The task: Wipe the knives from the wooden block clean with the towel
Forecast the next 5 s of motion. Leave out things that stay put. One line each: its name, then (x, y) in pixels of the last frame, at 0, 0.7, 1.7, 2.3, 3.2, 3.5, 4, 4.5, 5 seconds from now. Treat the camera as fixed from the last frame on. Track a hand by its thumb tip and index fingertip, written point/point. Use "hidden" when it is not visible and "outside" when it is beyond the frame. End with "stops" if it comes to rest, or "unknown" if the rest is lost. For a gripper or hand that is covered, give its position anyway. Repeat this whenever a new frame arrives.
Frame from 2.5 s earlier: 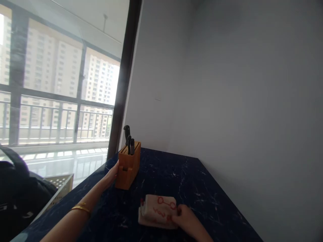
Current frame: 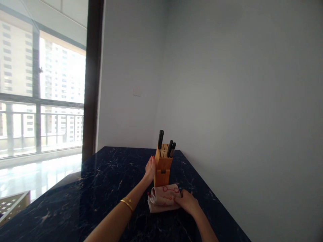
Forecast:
black-handled cleaver: (160, 141) (161, 137) (105, 165) (111, 196) (114, 220) (117, 227) outside (141, 234) (142, 228)
white towel with red print: (164, 198) (164, 198) (164, 198) (158, 199) (195, 185) (205, 181) (198, 209) (189, 213) (183, 211)
left hand: (157, 157)/(158, 155) (165, 137)/(164, 135) (118, 168)/(110, 161) (95, 210)/(95, 194) (103, 225)/(105, 231) (105, 237)/outside (126, 234)/outside unknown
right hand: (178, 198)/(180, 197) (178, 198)/(179, 195) (179, 187)/(179, 190) (163, 193)/(164, 193) unknown

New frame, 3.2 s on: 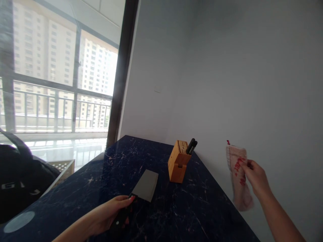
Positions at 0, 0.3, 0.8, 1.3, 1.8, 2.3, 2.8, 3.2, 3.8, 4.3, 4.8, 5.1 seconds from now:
black-handled cleaver: (139, 195) (142, 200) (160, 217) (160, 212) (160, 207) (153, 206) (153, 208) (161, 206) (164, 206) (164, 207) (167, 199) (166, 198)
white towel with red print: (211, 184) (222, 183) (213, 205) (205, 206) (199, 203) (186, 200) (189, 204) (199, 204) (211, 208) (226, 220) (206, 223) (204, 223)
left hand: (135, 196)/(134, 201) (138, 204)/(135, 210) (153, 207)/(144, 220) unknown

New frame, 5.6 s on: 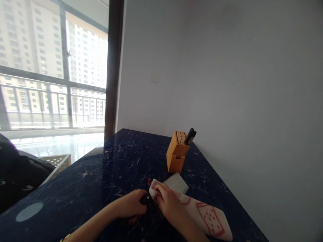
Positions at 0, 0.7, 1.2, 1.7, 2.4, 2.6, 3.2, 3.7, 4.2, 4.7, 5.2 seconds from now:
black-handled cleaver: (171, 184) (170, 186) (162, 201) (161, 199) (163, 193) (164, 187) (168, 186) (162, 199) (161, 198) (166, 190) (159, 199)
white towel with red print: (197, 212) (198, 214) (215, 212) (226, 217) (206, 222) (205, 221) (197, 218) (218, 212) (224, 218) (205, 225) (204, 215)
right hand: (160, 198)/(153, 195) (162, 201)/(154, 199) (178, 180)/(174, 177) (189, 192)/(185, 189) (165, 217)/(160, 213) (163, 204)/(161, 202) (160, 201)/(156, 198) (182, 179)/(179, 176) (187, 193)/(183, 189) (164, 208)/(157, 200) (172, 186)/(168, 184)

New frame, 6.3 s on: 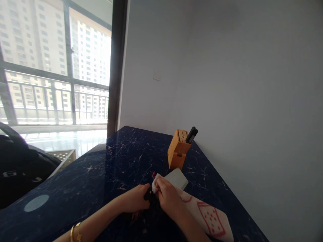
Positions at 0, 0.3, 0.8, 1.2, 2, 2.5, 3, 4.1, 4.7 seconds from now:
black-handled cleaver: (172, 179) (173, 182) (173, 182) (174, 183) (174, 182) (176, 184) (176, 184) (137, 158) (142, 148)
white towel with red print: (198, 208) (204, 215) (203, 214) (205, 215) (200, 211) (201, 211) (201, 213) (215, 214) (218, 215)
left hand: (147, 202)/(150, 198) (146, 203)/(149, 200) (147, 203)/(149, 200) (147, 203)/(149, 201) (147, 204)/(150, 201) (146, 205)/(150, 202) (146, 206)/(151, 202) (126, 169)/(126, 168) (134, 164)/(128, 167)
right hand: (162, 193)/(158, 192) (164, 196)/(158, 196) (162, 195)/(155, 194) (162, 197)/(157, 196) (161, 195)/(154, 191) (162, 197)/(155, 195) (162, 197)/(155, 196) (183, 190)/(177, 182) (183, 190)/(176, 179)

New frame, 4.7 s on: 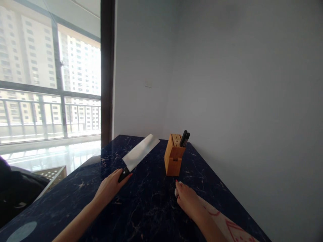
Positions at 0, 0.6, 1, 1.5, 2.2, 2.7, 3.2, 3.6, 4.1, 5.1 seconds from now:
black-handled cleaver: (137, 156) (144, 172) (143, 171) (144, 173) (153, 191) (154, 190) (156, 190) (154, 191) (155, 190) (155, 198)
white towel with red print: (218, 218) (218, 219) (218, 218) (219, 219) (202, 208) (208, 207) (204, 203) (195, 201) (200, 202) (206, 206)
left hand: (129, 175)/(124, 178) (123, 182)/(122, 178) (122, 184)/(122, 179) (123, 185)/(122, 181) (147, 205)/(139, 200) (147, 199)/(139, 201) (150, 203)/(143, 202) (152, 204)/(143, 201) (151, 203)/(144, 202) (150, 222)/(148, 214)
right hand: (182, 196)/(174, 185) (182, 196)/(175, 185) (182, 195)/(175, 185) (184, 194)/(178, 185) (166, 190)/(161, 189) (171, 185)/(167, 183) (173, 183)/(168, 177) (165, 187)/(159, 179) (168, 187)/(162, 180) (176, 186)/(170, 177)

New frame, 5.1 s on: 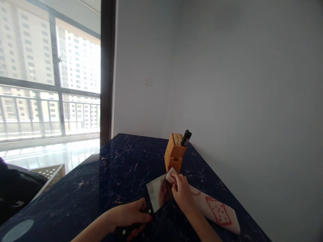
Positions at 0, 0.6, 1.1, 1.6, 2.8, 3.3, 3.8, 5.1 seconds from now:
white towel with red print: (207, 205) (203, 208) (203, 207) (205, 209) (203, 205) (206, 207) (202, 203) (209, 211)
left hand: (151, 221)/(149, 214) (148, 229)/(150, 215) (147, 227)/(149, 215) (147, 227)/(149, 215) (147, 226)/(148, 214) (147, 226)/(149, 213) (147, 226)/(149, 212) (145, 228)/(148, 216)
right hand: (176, 185)/(170, 176) (171, 181)/(167, 172) (172, 182)/(168, 173) (171, 186)/(165, 178) (173, 199)/(164, 192) (172, 201)/(167, 195) (172, 182)/(166, 173) (179, 191)/(170, 184)

